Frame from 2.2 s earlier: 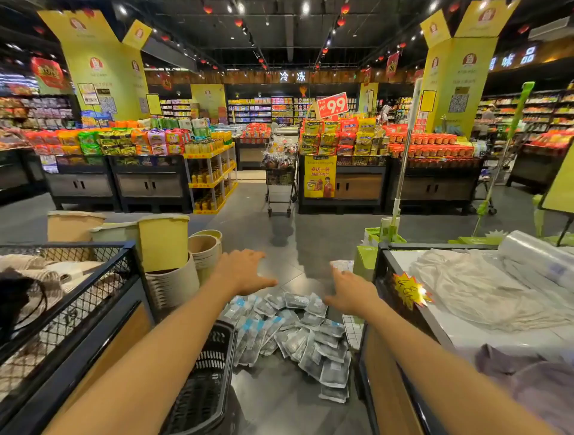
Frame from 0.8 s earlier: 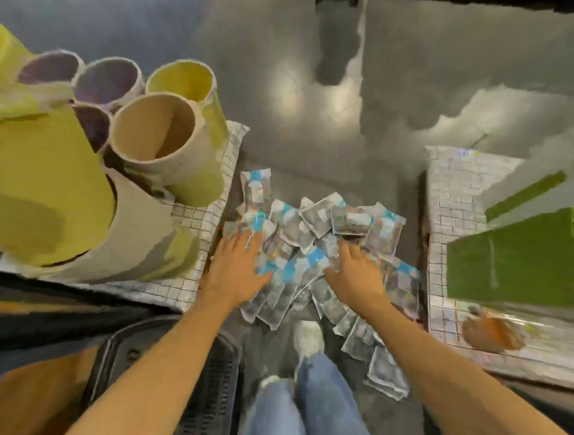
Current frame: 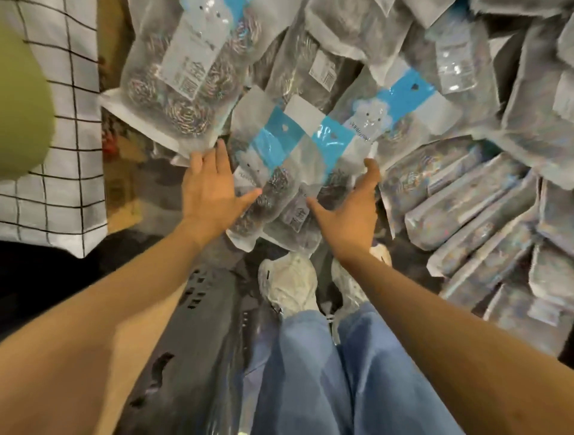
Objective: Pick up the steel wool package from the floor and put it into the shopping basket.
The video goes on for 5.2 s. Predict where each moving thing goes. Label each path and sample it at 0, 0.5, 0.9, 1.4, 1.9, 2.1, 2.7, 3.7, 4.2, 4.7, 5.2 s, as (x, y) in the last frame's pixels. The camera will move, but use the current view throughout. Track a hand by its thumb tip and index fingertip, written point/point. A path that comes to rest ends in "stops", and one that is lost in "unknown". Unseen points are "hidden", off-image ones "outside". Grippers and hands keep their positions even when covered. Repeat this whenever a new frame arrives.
steel wool package: (265, 172) (267, 174) (230, 96) hidden hidden hidden hidden (170, 403) (161, 412) (188, 399) (188, 399)
steel wool package: (314, 184) (329, 170) (456, 91) hidden hidden hidden hidden (156, 366) (162, 355) (178, 352) (178, 352)
left hand: (258, 184)/(213, 136) (270, 194)/(237, 165) (249, 97)/(196, 90) unknown
right hand: (307, 196)/(364, 159) (320, 185)/(342, 174) (477, 76)/(500, 45) unknown

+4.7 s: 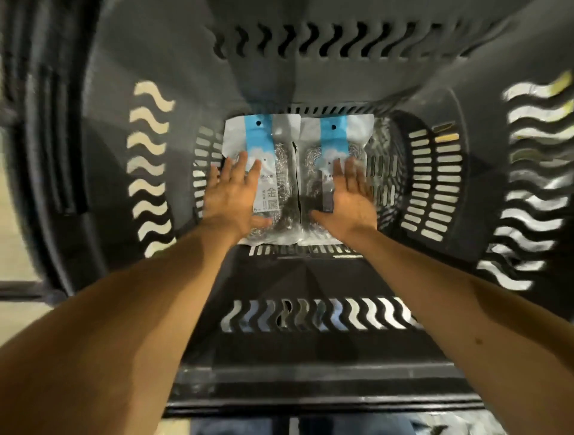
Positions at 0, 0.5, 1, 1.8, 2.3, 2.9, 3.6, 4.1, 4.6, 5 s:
steel wool package: hidden hidden hidden (514, 320) (514, 320) (500, 315) outside hidden hidden hidden

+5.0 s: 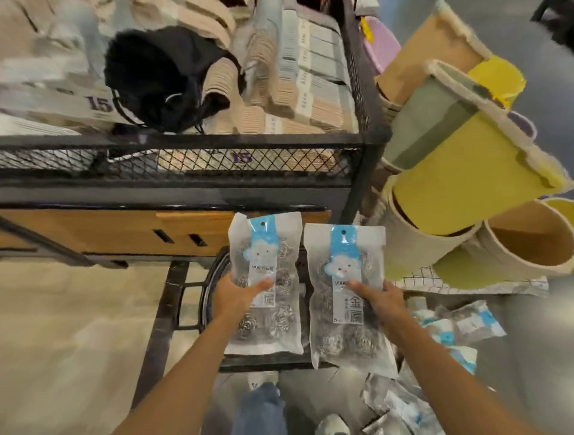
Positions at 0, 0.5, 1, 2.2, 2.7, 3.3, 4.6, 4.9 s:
steel wool package: (265, 283) (252, 290) (258, 307) (259, 309) (264, 306) hidden hidden hidden
steel wool package: (348, 298) (306, 293) (313, 307) (306, 307) (300, 292) hidden hidden hidden
left hand: (272, 280)/(253, 273) (256, 290)/(247, 286) (265, 307)/(252, 305) (267, 327)/(258, 302) (283, 288)/(281, 264) (402, 301)/(419, 261) (443, 422)/(455, 403) (410, 411)/(421, 392)
right hand: (348, 283)/(358, 281) (306, 285)/(311, 283) (310, 300)/(318, 301) (300, 323)/(311, 301) (301, 291)/(313, 278) (426, 332)/(463, 330) outside outside

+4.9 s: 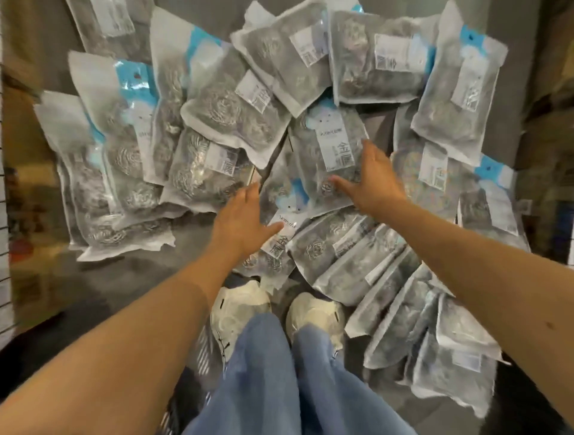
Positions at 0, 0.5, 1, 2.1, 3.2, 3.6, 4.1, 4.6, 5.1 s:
steel wool package: (280, 226) (274, 230) (223, 236) hidden hidden outside outside outside outside
steel wool package: (330, 154) (327, 159) (364, 178) hidden hidden outside outside stops
left hand: (284, 220)/(253, 178) (290, 229)/(270, 215) (251, 235)/(219, 210) unknown
right hand: (330, 178)/(361, 144) (318, 183)/(350, 168) (351, 212)/(398, 176) unknown

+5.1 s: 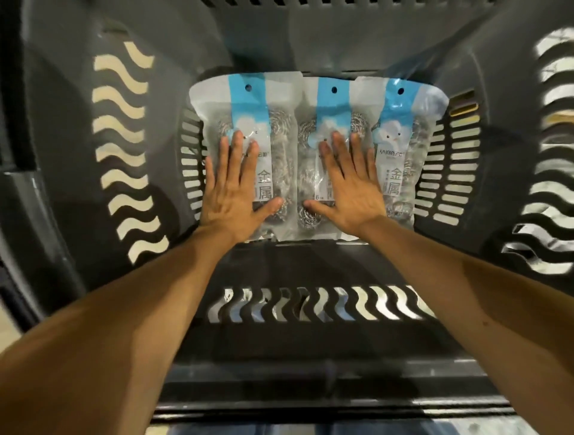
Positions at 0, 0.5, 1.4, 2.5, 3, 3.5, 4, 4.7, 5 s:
steel wool package: (252, 157) (269, 150) stops
steel wool package: (333, 159) (507, 152) stops
left hand: (282, 195)/(249, 138) (351, 118)/outside unknown
right hand: (303, 197)/(326, 137) (425, 109)/outside unknown

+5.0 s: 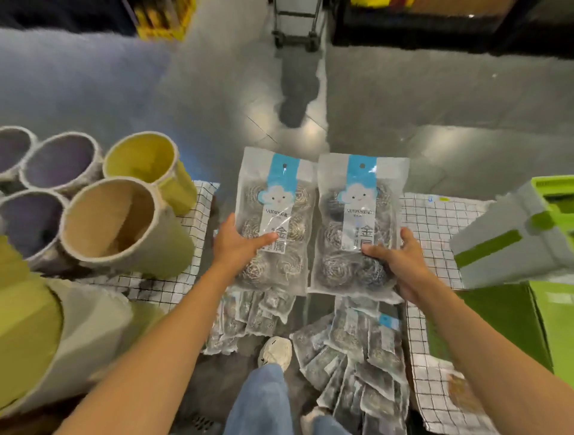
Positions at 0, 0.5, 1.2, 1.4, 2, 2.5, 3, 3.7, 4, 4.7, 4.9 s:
steel wool package: (274, 222) outside outside outside outside outside outside outside outside hidden hidden
steel wool package: (358, 226) (201, 400) outside outside outside outside outside outside outside hidden hidden
left hand: (279, 233)/(237, 213) outside outside outside outside outside outside outside outside (205, 424)/(176, 371) (237, 369)/(213, 327)
right hand: (358, 252)/(378, 234) outside/(228, 397) outside outside outside outside outside outside outside (257, 386)/(269, 344) (291, 343)/(303, 309)

